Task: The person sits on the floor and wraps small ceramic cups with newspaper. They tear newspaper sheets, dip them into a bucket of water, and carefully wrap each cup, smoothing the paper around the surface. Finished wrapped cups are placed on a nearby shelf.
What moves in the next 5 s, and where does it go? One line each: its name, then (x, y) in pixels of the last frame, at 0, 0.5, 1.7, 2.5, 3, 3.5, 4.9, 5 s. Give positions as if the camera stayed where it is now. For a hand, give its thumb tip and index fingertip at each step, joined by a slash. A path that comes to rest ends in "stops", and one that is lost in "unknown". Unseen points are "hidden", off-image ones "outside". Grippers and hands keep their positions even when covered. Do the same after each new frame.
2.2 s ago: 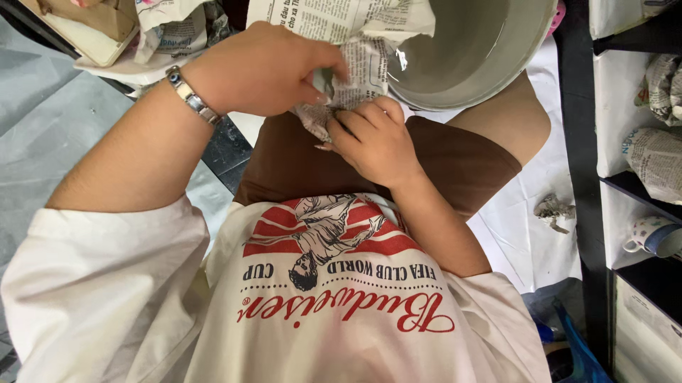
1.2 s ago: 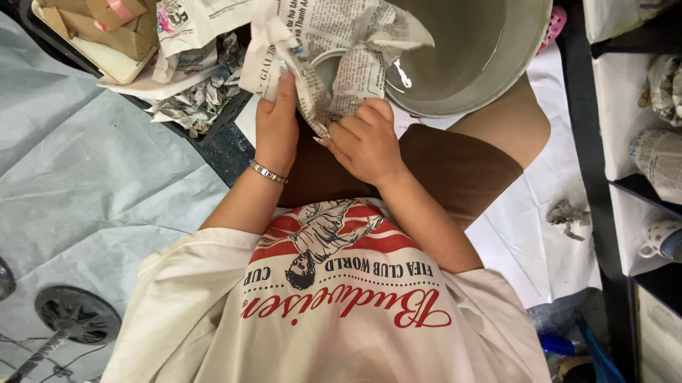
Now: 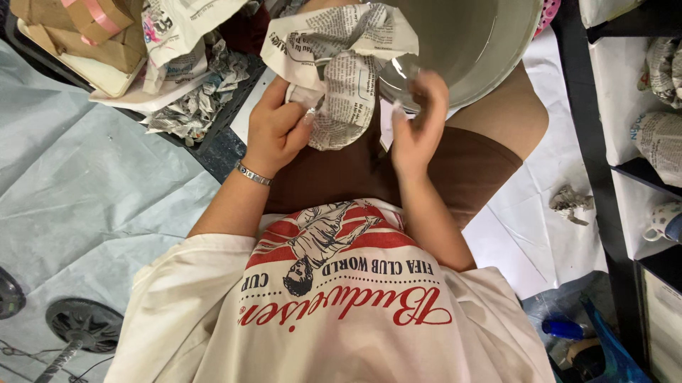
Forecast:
pale green ceramic cup: (320, 85) hidden (344, 108) (350, 103) (353, 105) (345, 102) stops
small newspaper sheet: (343, 70) (347, 77) (352, 95) (355, 99) (355, 117) (370, 76) (371, 80) (376, 79)
left hand: (310, 119)/(304, 113) (314, 127)/(307, 121) (320, 134)/(310, 131) (322, 129)/(311, 126) stops
right hand: (395, 111)/(417, 82) (382, 81)/(385, 62) (319, 58)/(296, 14) (330, 68)/(281, 28) (335, 20)/(316, 5) outside (446, 77)/(450, 54) (432, 75)/(444, 44)

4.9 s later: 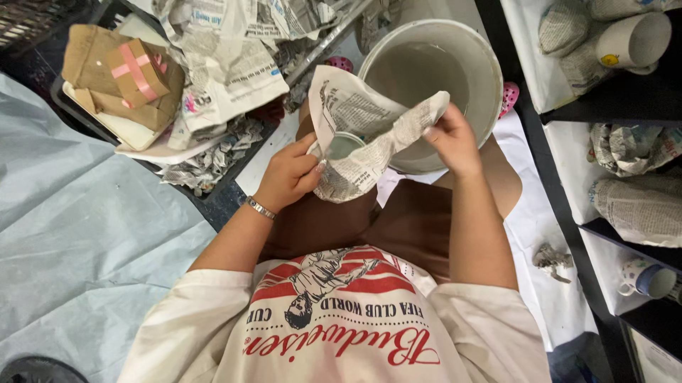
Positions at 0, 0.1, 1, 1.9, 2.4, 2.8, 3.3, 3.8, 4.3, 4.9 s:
pale green ceramic cup: (343, 150) (344, 149) (350, 146) (358, 153) (355, 150) (358, 151) stops
small newspaper sheet: (364, 132) (368, 131) (372, 134) (378, 142) (378, 140) (382, 140) (379, 139) (383, 140) stops
right hand: (425, 131)/(427, 114) (414, 129)/(422, 106) (448, 107)/(431, 90) (416, 145)/(422, 127) (424, 140)/(432, 130) (428, 138)/(431, 125) (438, 129)/(436, 116) (429, 123)/(428, 129) (429, 116)/(438, 118) (445, 127)/(451, 125)

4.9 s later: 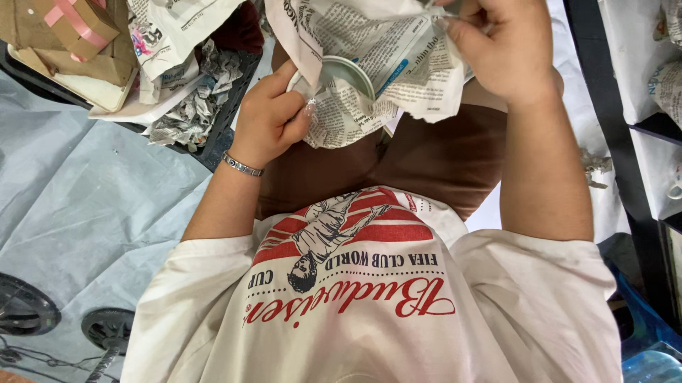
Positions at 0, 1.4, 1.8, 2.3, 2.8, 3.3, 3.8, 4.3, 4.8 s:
small newspaper sheet: (373, 64) (327, 74) (313, 73) (323, 97) (330, 94) (327, 102) (322, 96) (332, 108) (329, 112)
left hand: (310, 113)/(297, 111) (318, 104)/(298, 67) (276, 63)/outside (309, 97)/(334, 70) (328, 112)/(308, 108) (335, 100)/(344, 67) (326, 86)/(345, 66) (318, 78)/(338, 63) (310, 68)/(338, 64)
right hand: (451, 30)/(459, 25) (323, 147)/(334, 131) (318, 143)/(326, 132) (328, 148)/(335, 139) (328, 147)/(329, 121) (315, 164)/(313, 133) (301, 175)/(318, 130) (360, 179)/(365, 133) (327, 156)/(355, 146)

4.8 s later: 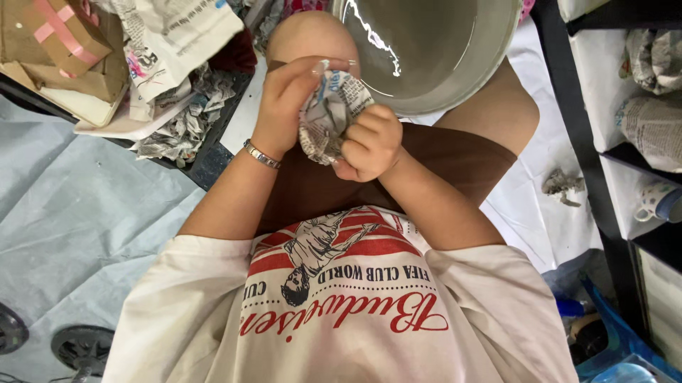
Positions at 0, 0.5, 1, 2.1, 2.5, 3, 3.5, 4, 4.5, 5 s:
small newspaper sheet: (334, 113) (322, 100) (313, 93) (323, 121) (343, 142) (337, 154) (315, 142) (340, 115) (357, 109) (396, 108)
left hand: (317, 68)/(344, 66) (314, 123)/(291, 54) (310, 76)/(309, 40) (327, 107)/(341, 81) (339, 118)/(341, 93) (327, 101)/(336, 91) (249, 90)/(286, 42) (314, 120)/(322, 68) (374, 134)/(358, 86) (395, 129)/(385, 72)
right hand: (330, 157)/(357, 148) (323, 134)/(338, 136) (322, 106)/(327, 103) (282, 186)/(296, 150) (268, 182)/(298, 154) (344, 195)/(335, 135) (320, 183)/(303, 114) (370, 137)/(371, 57) (401, 107)/(368, 69) (415, 101)/(381, 78)

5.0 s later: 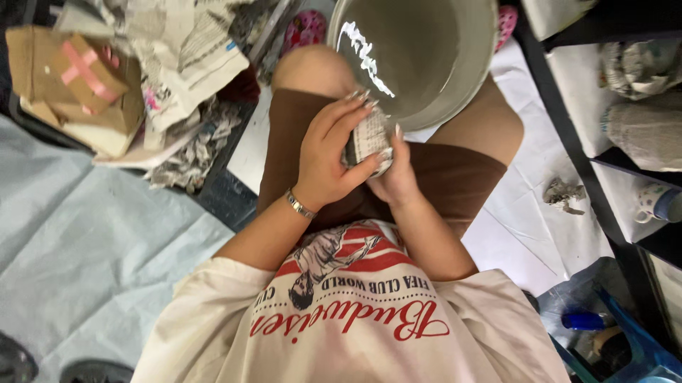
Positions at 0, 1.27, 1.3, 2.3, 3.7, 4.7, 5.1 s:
small newspaper sheet: (369, 138) outside outside outside hidden hidden hidden
large newspaper sheet with blue headline and pink stain: (181, 53) (181, 53) (181, 53) (181, 53) (298, 121) (375, 107) (386, 105)
left hand: (378, 156)/(364, 110) (379, 108)/(372, 82) (380, 108)/(373, 81) (355, 120)/(345, 103) (355, 199)/(351, 196) (347, 138)/(316, 96) (314, 108)/(288, 81)
right hand: (396, 131)/(365, 114) outside outside (508, 126)/(523, 107) (444, 139)/(445, 113) (480, 134)/(485, 116) (492, 137)/(496, 123)

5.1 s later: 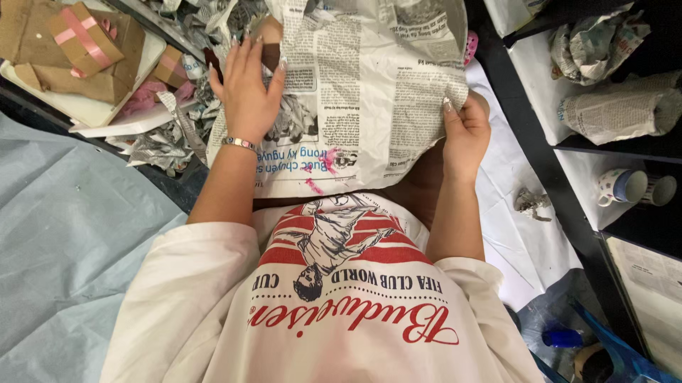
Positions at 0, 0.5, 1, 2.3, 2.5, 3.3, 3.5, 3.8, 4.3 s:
large newspaper sheet with blue headline and pink stain: (352, 101) (355, 103) (352, 117) (390, 113) (389, 108) (406, 110) (417, 98) (418, 114) (375, 114)
newspaper scrap with blue print: hidden hidden hidden hidden hidden (204, 70) (164, 52) (159, 5) hidden
left hand: (282, 70)/(257, 43) (276, 62)/(254, 33) (270, 49)/(241, 17) (162, 50)/(168, 62) unknown
right hand: (447, 107)/(450, 94) (453, 106)/(457, 94) (442, 125)/(440, 118) (516, 126)/(523, 124) (515, 127)/(520, 123) (550, 142)/(563, 133) (538, 162)/(539, 162) (531, 175)/(536, 166) (472, 159)/(476, 144)

